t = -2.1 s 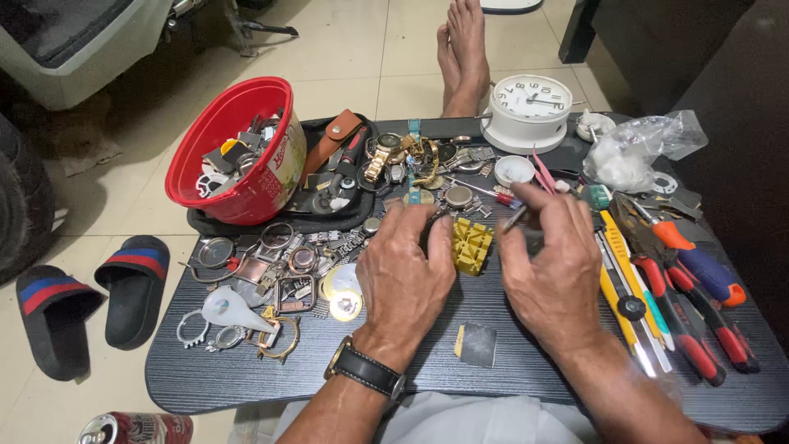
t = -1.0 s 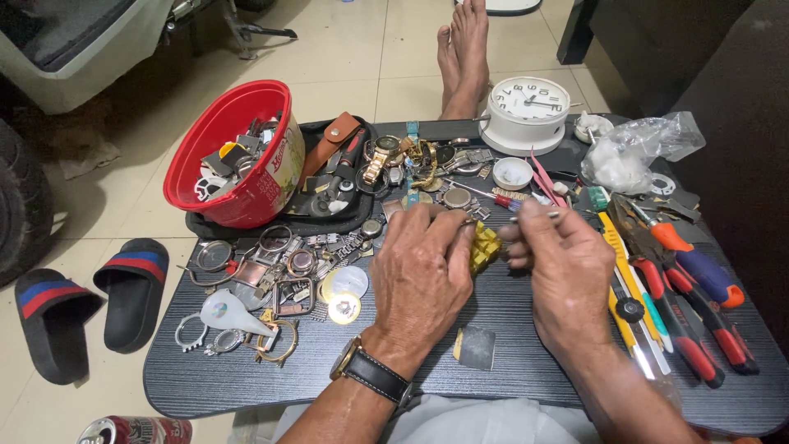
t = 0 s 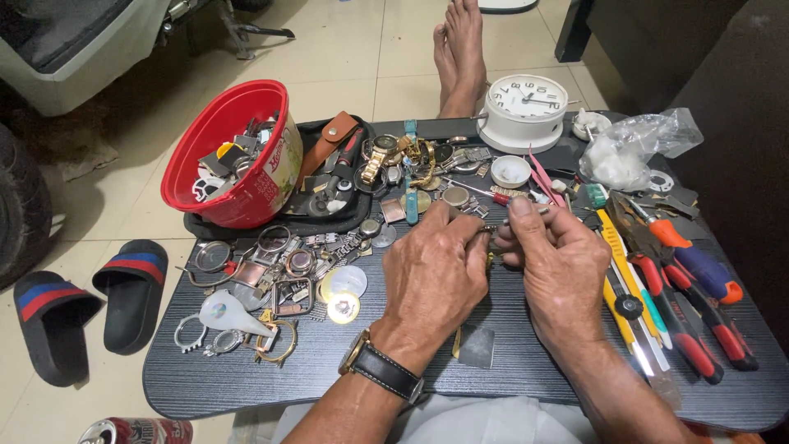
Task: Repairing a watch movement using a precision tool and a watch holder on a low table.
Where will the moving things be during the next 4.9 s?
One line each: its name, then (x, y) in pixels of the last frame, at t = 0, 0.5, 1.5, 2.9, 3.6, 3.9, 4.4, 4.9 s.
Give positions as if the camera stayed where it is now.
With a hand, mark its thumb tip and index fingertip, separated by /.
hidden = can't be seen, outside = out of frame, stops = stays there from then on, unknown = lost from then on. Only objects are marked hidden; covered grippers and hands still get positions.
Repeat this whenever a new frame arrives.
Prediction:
thin metal pin punch: (518, 220) (519, 221) (510, 210) (503, 224) (503, 223) (500, 223) (496, 223) (521, 210)
right hand: (518, 203)/(514, 220) (518, 205)/(514, 222) (490, 212)/(497, 223) (516, 195)/(509, 220) (515, 196)/(511, 227) (511, 197)/(509, 230) (508, 204)/(502, 230) (521, 200)/(526, 194)

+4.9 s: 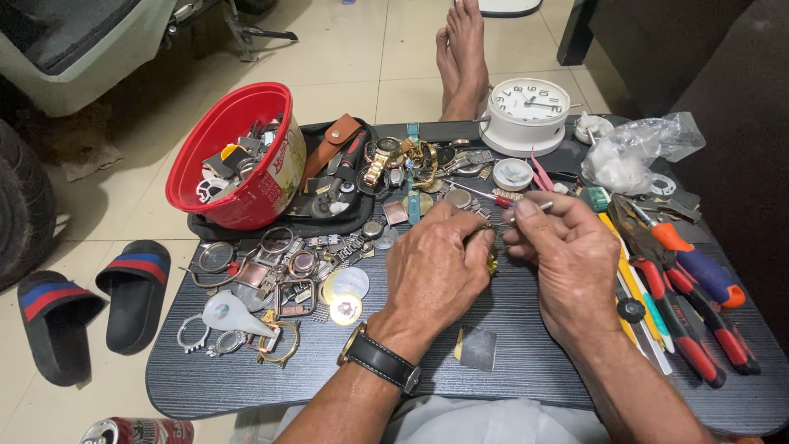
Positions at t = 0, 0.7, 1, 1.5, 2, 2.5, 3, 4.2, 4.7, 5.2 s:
thin metal pin punch: (523, 213) (519, 215) (518, 215) (520, 217) (506, 211) (503, 216) stops
small watchmaker's hammer: hidden hidden hidden hidden hidden hidden (582, 277) (583, 238) (560, 235) (557, 275)
right hand: (523, 203)/(527, 198) (520, 203)/(525, 203) (518, 208)/(525, 206) (513, 210)/(521, 208) (492, 213)/(496, 208) (480, 228)/(503, 202) (562, 201)/(584, 216) (582, 211)/(590, 208) (562, 247)/(565, 219) (516, 251)/(503, 235)

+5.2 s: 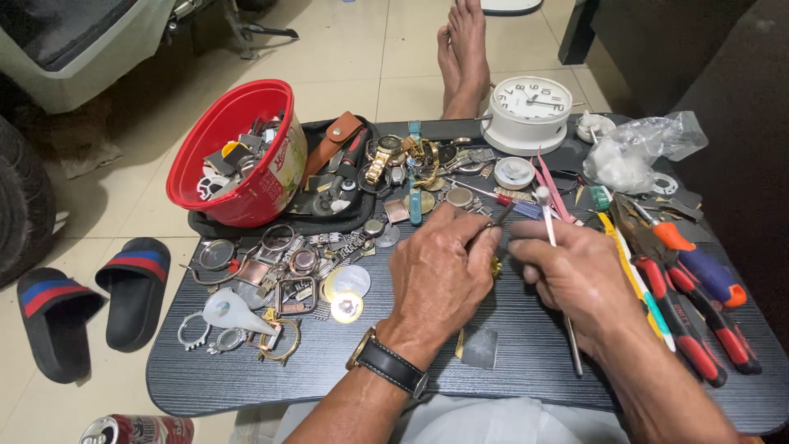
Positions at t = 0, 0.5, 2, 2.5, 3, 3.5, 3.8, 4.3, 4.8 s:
thin metal pin punch: (503, 215) (504, 215) hidden (533, 222) stops
yellow watch band holder block: (496, 265) (497, 272) (505, 278) stops
wristwatch with metal link band: (491, 224) (494, 226) (505, 235) stops
left hand: (489, 235)/(489, 230) (493, 234)/(495, 230) (500, 248)/(493, 249) (498, 245)/(497, 243) (498, 245)/(499, 240) stops
right hand: (518, 249)/(504, 234) (495, 250)/(500, 249) (542, 219)/(538, 223) (546, 219)/(540, 223) (548, 220)/(542, 221) (540, 224)/(545, 223) (539, 218)/(541, 219) (540, 221)/(545, 220) (533, 224)/(541, 223)

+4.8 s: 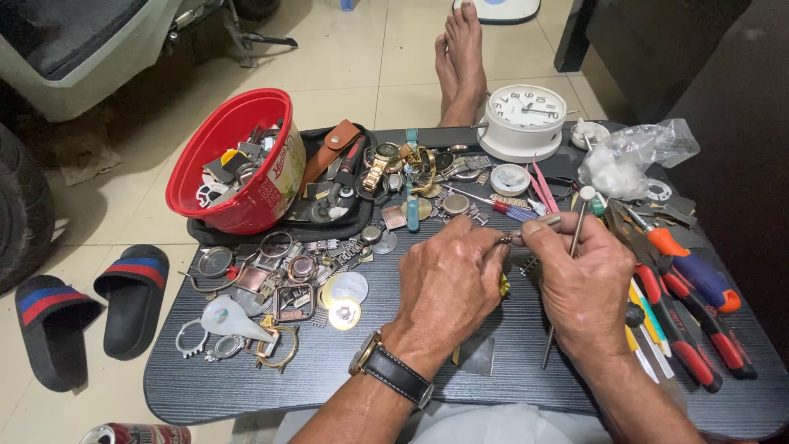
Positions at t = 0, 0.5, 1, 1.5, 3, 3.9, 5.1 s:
small watchmaker's hammer: (566, 276) (567, 277) (564, 270) (570, 279) (565, 285) (565, 283) (552, 285)
right hand: (531, 229)/(539, 228) (535, 226)/(541, 226) (531, 230)/(533, 229) (534, 232)/(527, 243) (534, 247)/(520, 245) (541, 225)/(532, 238) (511, 235)/(509, 244)

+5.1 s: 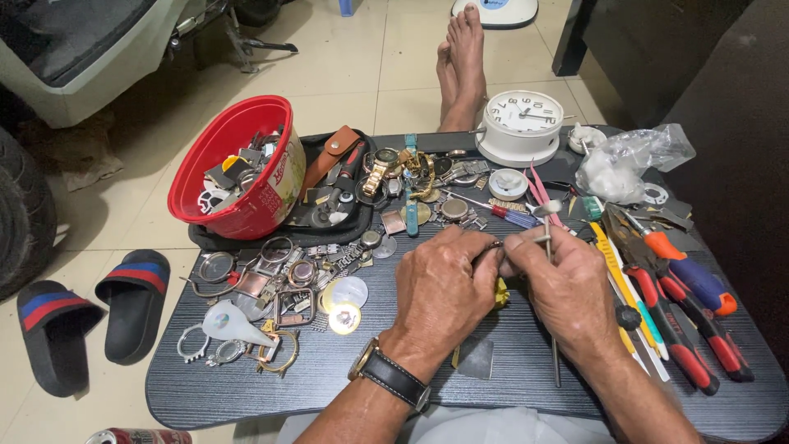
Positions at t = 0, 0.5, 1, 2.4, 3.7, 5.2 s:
small watchmaker's hammer: (551, 291) (559, 291) (556, 293) (557, 292) (558, 293) (533, 263)
right hand: (510, 242)/(508, 250) (536, 236)/(528, 250) (530, 236)/(523, 252) (528, 232)/(525, 245) (525, 238)/(523, 252) (504, 233)/(517, 261)

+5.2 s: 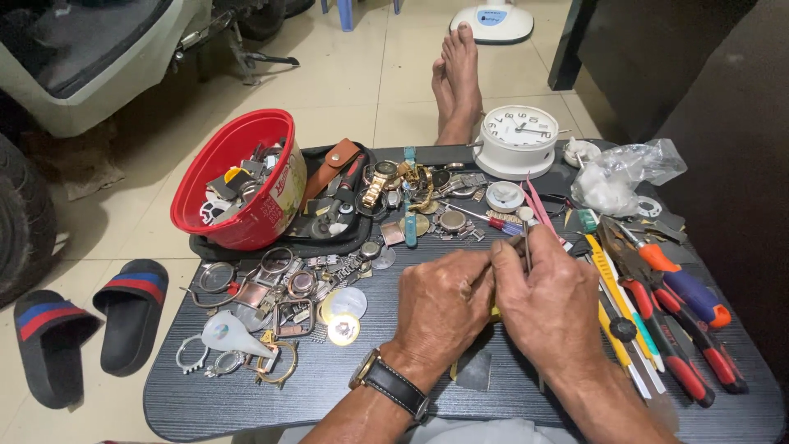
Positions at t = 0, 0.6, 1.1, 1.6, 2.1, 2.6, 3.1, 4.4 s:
thin metal pin punch: hidden (530, 258) (537, 258) (521, 258) (522, 258) (523, 257) (513, 247) hidden
small watchmaker's hammer: (531, 277) (544, 310) (557, 316) (557, 315) (561, 317) (558, 311) (549, 312) (536, 254)
wristwatch with metal link band: hidden (499, 260) (503, 261) (498, 260) (490, 249) (502, 258) (494, 255) (481, 245)
left hand: (494, 271)/(498, 261) (495, 273)/(500, 257) (491, 274)/(497, 258) (494, 272)/(496, 258) (486, 262)/(491, 253) (499, 267)/(501, 266) (496, 265)/(503, 256) (480, 257)/(481, 247)
right hand: (503, 247)/(515, 275) (516, 258)/(508, 262) (534, 261)/(523, 247) (542, 251)/(516, 247) (544, 255)/(521, 242) (535, 238)/(513, 251) (528, 242)/(504, 259) (543, 245)/(534, 249)

